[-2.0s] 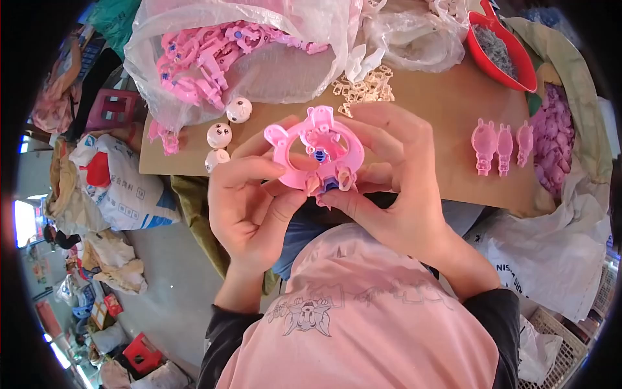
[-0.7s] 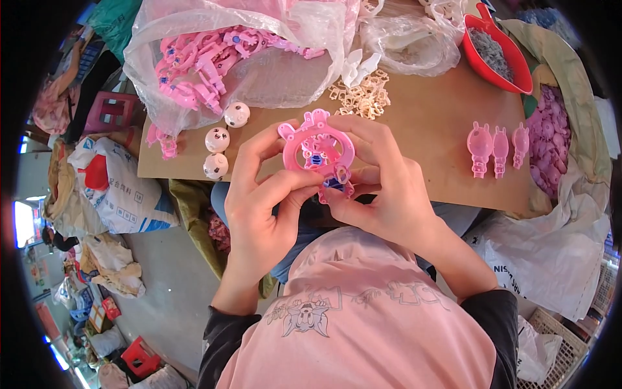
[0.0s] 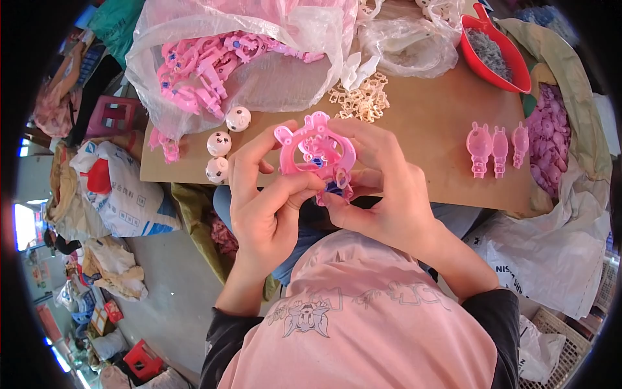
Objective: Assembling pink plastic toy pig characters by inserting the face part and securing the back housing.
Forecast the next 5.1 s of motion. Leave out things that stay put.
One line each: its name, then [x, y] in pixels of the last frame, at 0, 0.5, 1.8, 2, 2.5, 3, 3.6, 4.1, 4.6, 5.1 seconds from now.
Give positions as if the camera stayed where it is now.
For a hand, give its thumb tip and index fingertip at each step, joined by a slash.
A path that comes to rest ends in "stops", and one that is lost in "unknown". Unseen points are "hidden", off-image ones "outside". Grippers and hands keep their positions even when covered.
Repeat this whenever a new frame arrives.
pink pig front shell with blue bib: [320, 165] [312, 164] [315, 166] [313, 171] [318, 165] [324, 158] [337, 160] [340, 173] [327, 160] [254, 163]
pink pig front shell with blue bib: [318, 143] [318, 144] [317, 134] [317, 134] [321, 139] [310, 143] [308, 153] [313, 147] [310, 159] [300, 148]
left hand: [310, 182]/[315, 177] [311, 186]/[308, 177] [311, 177]/[290, 141] [317, 189]/[288, 147] [322, 200]/[293, 131] [325, 198]/[297, 127] [309, 186]/[282, 121] [331, 191]/[322, 133] [328, 194]/[308, 117] [226, 186]/[245, 125]
right hand: [332, 200]/[338, 124] [332, 196]/[332, 128] [333, 190]/[352, 132] [333, 194]/[346, 135] [330, 195]/[343, 129] [338, 191]/[345, 115] [359, 188]/[361, 111] [355, 196]/[353, 125] [355, 186]/[355, 113] [273, 111]/[259, 91]

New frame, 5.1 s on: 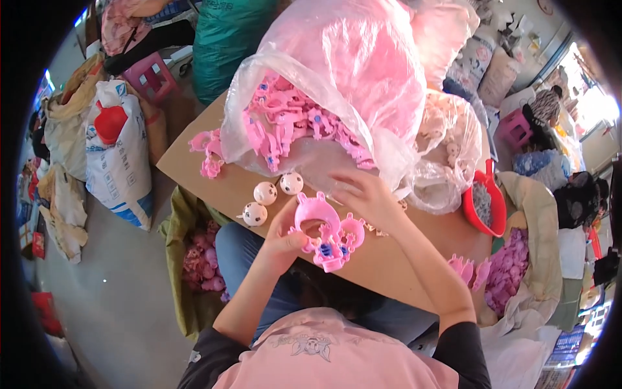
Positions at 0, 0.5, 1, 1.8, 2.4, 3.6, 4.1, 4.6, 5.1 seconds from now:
pink pig front shell with blue bib: [320, 230] [324, 230] [337, 219] [362, 242] [334, 237] [301, 227] [316, 235] [316, 240] [262, 252]
pink pig front shell with blue bib: [349, 234] [350, 231] [357, 229] [368, 241] [350, 231] [348, 237] stops
large clear plastic bag of pink shells: [328, 95] [324, 91] [336, 108] stops
cream round toy face with stem: hidden hidden hidden hidden hidden [453, 134] [470, 188] [472, 208] [387, 200]
left hand: [301, 238]/[314, 194] [310, 243]/[315, 202] [322, 227]/[343, 187] [366, 250]/[372, 214] [333, 247]/[341, 204] [296, 235]/[304, 190] [311, 244]/[318, 197] [310, 251]/[322, 201] [234, 284]/[272, 212]
right hand: [337, 196]/[331, 173] [390, 86]/[393, 47] [448, 217]/[442, 200] [378, 303]/[385, 265] [450, 230]/[450, 219] [450, 137]/[459, 137] [461, 203]/[470, 180] [468, 218]/[469, 202] [388, 219]/[393, 183]

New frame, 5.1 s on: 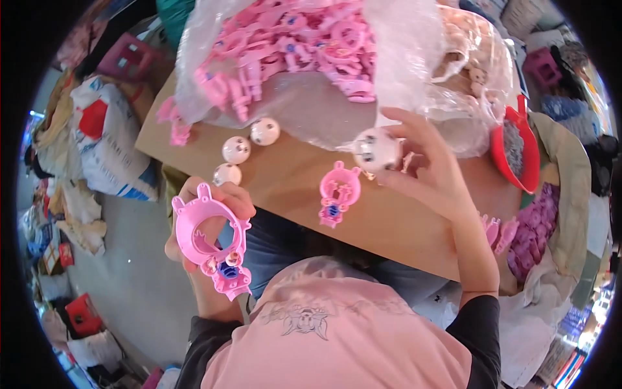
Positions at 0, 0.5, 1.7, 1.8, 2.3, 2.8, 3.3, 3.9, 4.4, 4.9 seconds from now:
pink pig front shell with blue bib: [215, 241] [217, 200] [203, 192] [204, 194] [198, 206] [249, 174] [278, 172] stops
cream round toy face with stem: [376, 151] [231, 109] [210, 138] stops
cream round toy face with stem: hidden hidden [468, 71] [476, 75] [463, 105] [431, 166] [375, 173] [392, 156] [405, 156] [401, 174]
cream round two-piece toy face: [227, 176] [227, 176] [176, 173] [176, 177] hidden hidden hidden hidden [221, 184] [177, 156]
left hand: [188, 285]/[212, 195] [197, 219]/[208, 172] [188, 207]/[199, 163] [188, 207]/[198, 164] [178, 224]/[182, 176] [250, 197]/[226, 153] [285, 193]/[251, 151] [225, 182]/[214, 177] [224, 183]/[219, 181] [185, 166]/[167, 147]
right hand: [381, 176]/[387, 124] [232, 122]/[242, 100] [462, 83]/[474, 59] [469, 88]/[483, 64] [508, 135]/[522, 107] [453, 186]/[425, 125] [380, 197]/[373, 139] [382, 180]/[403, 104] [403, 177]/[415, 114] [410, 199]/[408, 139]

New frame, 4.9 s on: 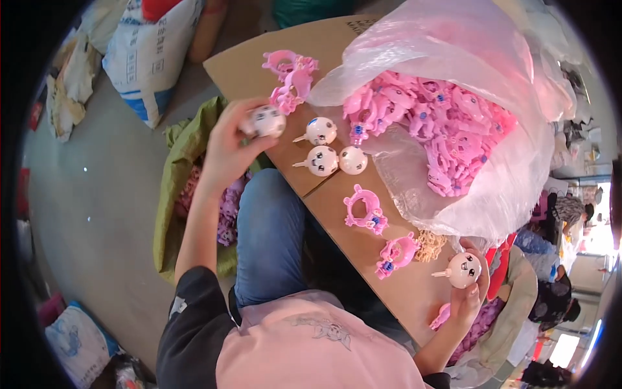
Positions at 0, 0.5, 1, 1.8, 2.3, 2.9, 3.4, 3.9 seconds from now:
cream round toy face with stem: [464, 269] [471, 292] [478, 297] [474, 289] [475, 293] [476, 295] [474, 298] [475, 293]
cream round two-piece toy face: [266, 122] [301, 112] [276, 110] [299, 118] stops
left hand: [272, 141]/[267, 105] [316, 123]/[310, 64] [254, 95]/[251, 79] [329, 243]/[336, 229] [348, 241]/[355, 225] [376, 246]/[377, 221] [386, 242]/[389, 220] [386, 246]/[394, 224]
right hand: [475, 289]/[470, 247] [481, 310]/[476, 275] [486, 313]/[484, 281] [482, 302]/[479, 284] [480, 306]/[480, 288] [482, 308]/[480, 292] [479, 310]/[477, 295] [480, 305]/[479, 288]

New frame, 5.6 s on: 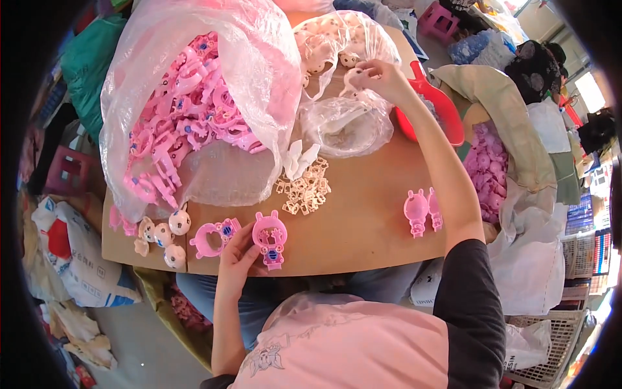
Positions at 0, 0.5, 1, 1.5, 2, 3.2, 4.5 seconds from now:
pink pig front shell with blue bib: [270, 239] [267, 238] [268, 239] [269, 239] [271, 244] [288, 250] [327, 208]
cream round toy face with stem: [354, 80] [343, 123] [339, 127] [359, 116] [346, 131] [344, 128] [426, 136]
left hand: [259, 244]/[254, 221] [256, 243]/[253, 222] [257, 244]/[252, 224] [259, 244]/[254, 224] [260, 249]/[255, 227] [272, 254]/[269, 229] [297, 207]/[295, 171]
right hand: [354, 81]/[363, 71] [344, 137]/[349, 111] [340, 140]/[343, 113] [360, 132]/[366, 107] [356, 145]/[347, 119] [347, 141]/[345, 117] [429, 174]/[439, 106]

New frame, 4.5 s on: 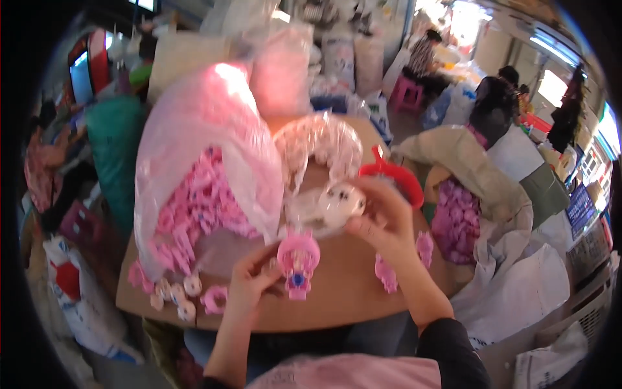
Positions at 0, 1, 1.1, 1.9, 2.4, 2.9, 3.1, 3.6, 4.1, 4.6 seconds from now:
pink pig front shell with blue bib: [298, 264] [307, 280] stops
cream round toy face with stem: [342, 204] [343, 245] [342, 246] [346, 248] [345, 248] [336, 258] [336, 263] [335, 265] [332, 273] [331, 273]
left hand: [279, 265]/[279, 244] [288, 281]/[288, 260] [289, 280]/[289, 258] [294, 282]/[292, 261] stops
right hand: [346, 226]/[351, 183] [335, 269]/[357, 226] [335, 269]/[357, 226] [338, 269]/[359, 229] [337, 270]/[356, 229] [332, 277]/[340, 247] [333, 281]/[339, 254] [335, 282]/[337, 262] [335, 289]/[331, 281] [338, 281]/[327, 283]

